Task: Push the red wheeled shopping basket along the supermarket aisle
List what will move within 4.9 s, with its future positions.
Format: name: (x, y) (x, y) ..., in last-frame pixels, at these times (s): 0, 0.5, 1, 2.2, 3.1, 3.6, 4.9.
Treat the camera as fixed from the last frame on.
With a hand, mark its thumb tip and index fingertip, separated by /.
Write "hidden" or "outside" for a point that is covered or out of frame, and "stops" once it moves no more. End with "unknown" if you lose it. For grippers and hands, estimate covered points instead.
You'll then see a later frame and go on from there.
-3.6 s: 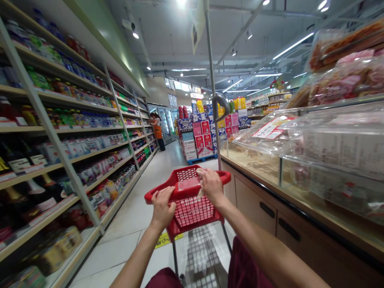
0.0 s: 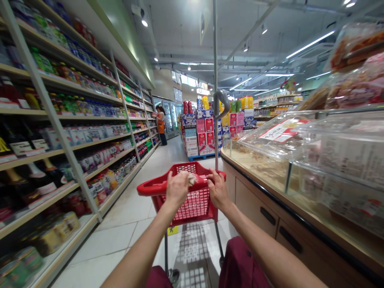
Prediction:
red wheeled shopping basket: (190, 194) (187, 195) (187, 196) (174, 201) (183, 208) (185, 204) (195, 201)
crumpled white cloth: (191, 179) (201, 181) (169, 178) (204, 194) (175, 211) (169, 219) (176, 217)
left hand: (184, 178)/(188, 175) (191, 180)/(196, 176) (170, 178)/(172, 176) (192, 196)/(197, 188) (165, 214)/(170, 206) (165, 221)/(169, 214) (174, 218)/(179, 211)
right hand: (210, 180)/(209, 167) (211, 180)/(210, 167) (211, 179)/(210, 167) (215, 187)/(213, 190) (217, 193)/(215, 190) (211, 188)/(210, 184) (210, 201)/(210, 192)

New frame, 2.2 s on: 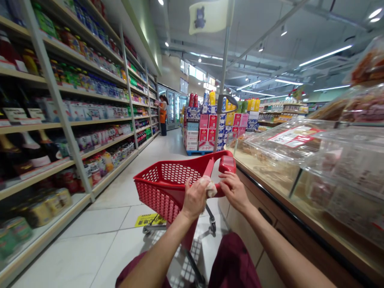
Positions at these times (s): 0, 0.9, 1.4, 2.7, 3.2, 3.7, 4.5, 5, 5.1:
red wheeled shopping basket: (179, 190) (185, 198) (186, 195) (197, 194) (193, 191) (186, 190) (183, 188) stops
crumpled white cloth: (209, 187) (175, 201) (169, 208) (177, 207) (206, 200) (203, 197) (197, 193) (198, 186) (193, 199)
left hand: (197, 188)/(202, 181) (165, 202)/(171, 195) (165, 209)/(169, 203) (175, 207)/(179, 201) (188, 218)/(189, 216) (180, 222)/(178, 224) (195, 189)/(197, 185) (193, 213)/(190, 220) (193, 214)/(190, 220)
right hand: (222, 182)/(219, 185) (222, 188)/(220, 185) (214, 183)/(212, 179) (212, 195)/(212, 186) (207, 207)/(201, 200) unknown

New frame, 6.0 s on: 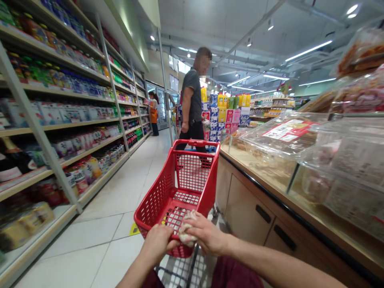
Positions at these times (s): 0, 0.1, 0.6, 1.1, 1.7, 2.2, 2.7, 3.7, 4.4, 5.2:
red wheeled shopping basket: (180, 200) (179, 201) (183, 200) (189, 201) (198, 187) (203, 182) (190, 180) (193, 191) (187, 187) (189, 191)
crumpled white cloth: (188, 228) (189, 224) (198, 223) (209, 223) (216, 203) (197, 205) (206, 199) (198, 219) (203, 210) (208, 195)
left hand: (178, 242)/(171, 242) (179, 242)/(172, 242) (192, 237)/(185, 238) (175, 231)/(167, 235) (183, 221)/(190, 209) unknown
right hand: (194, 225)/(186, 222) (193, 224)/(185, 222) (200, 224)/(191, 223) (215, 226)/(206, 220) (214, 210)/(208, 203) (204, 209)/(202, 207) (204, 203)/(202, 196) (218, 210)/(217, 198) (206, 216)/(208, 225) (208, 197)/(205, 187)

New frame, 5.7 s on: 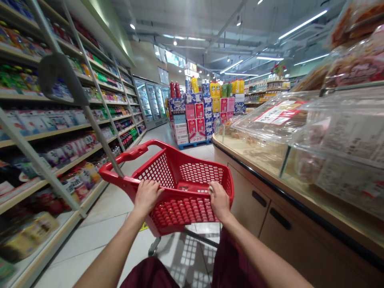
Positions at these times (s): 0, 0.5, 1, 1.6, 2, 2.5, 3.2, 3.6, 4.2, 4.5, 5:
red wheeled shopping basket: (180, 190) (178, 196) (177, 197) (181, 197) (178, 198) (180, 197) (177, 197) (180, 196) (181, 200) stops
crumpled white cloth: (211, 190) (225, 188) (217, 193) (212, 182) (229, 181) (220, 180) (169, 190) (154, 190) (145, 193) (96, 113) (114, 164)
left hand: (163, 188)/(159, 190) (172, 194)/(165, 197) (168, 196)/(168, 196) (170, 194)/(170, 194) (171, 194)/(170, 194) (163, 196)/(166, 189) (144, 206)/(150, 188) (137, 207)/(147, 192) (112, 214)/(122, 189) (111, 214)/(123, 189) (108, 214)/(120, 190)
right hand: (211, 190)/(206, 182) (225, 191)/(220, 185) (220, 186)/(216, 182) (212, 187)/(206, 182) (227, 185)/(220, 181) (216, 185)/(207, 181) (177, 196)/(168, 189) (161, 198)/(152, 189) (140, 206)/(135, 203) (103, 145)/(86, 136) (111, 178)/(104, 173)

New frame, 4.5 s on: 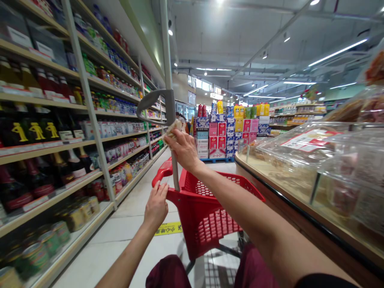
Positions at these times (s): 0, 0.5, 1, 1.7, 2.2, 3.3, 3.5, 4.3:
red wheeled shopping basket: (210, 204) (209, 204) (210, 201) (209, 202) (205, 198) stops
crumpled white cloth: (173, 131) (172, 164) (183, 210) (239, 198) (255, 195) (250, 198) (236, 195) (227, 196)
left hand: (161, 201)/(170, 184) (159, 200)/(168, 185) (160, 200)/(167, 185) (192, 201)/(196, 191) (208, 205)/(209, 194) (206, 209)/(209, 196) stops
right hand: (173, 150)/(165, 144) (169, 173)/(165, 169) (180, 220)/(175, 217) (235, 200)/(231, 193) (254, 201)/(249, 193) (248, 205)/(241, 196) (241, 204)/(234, 195) (241, 205)/(233, 195)

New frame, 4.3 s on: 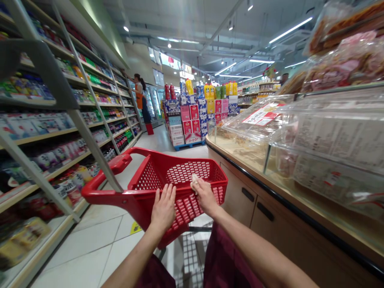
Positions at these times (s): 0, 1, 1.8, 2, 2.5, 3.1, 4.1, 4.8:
red wheeled shopping basket: (169, 192) (169, 193) (171, 194) (172, 192) (170, 197) (165, 192) (180, 184) (167, 191)
crumpled white cloth: (194, 182) (220, 175) (214, 176) (173, 184) (150, 184) (162, 186) (183, 167) (164, 170)
left hand: (172, 204)/(175, 187) (167, 205)/(168, 188) (148, 204)/(150, 185) (143, 205)/(148, 187) (114, 201)/(115, 188) (137, 197)/(140, 189) unknown
right hand: (208, 188)/(200, 180) (214, 186)/(207, 178) (211, 186)/(204, 178) (186, 193)/(177, 185) (157, 196)/(148, 188) (161, 195)/(155, 183) (187, 173)/(185, 171) (178, 176)/(167, 170)

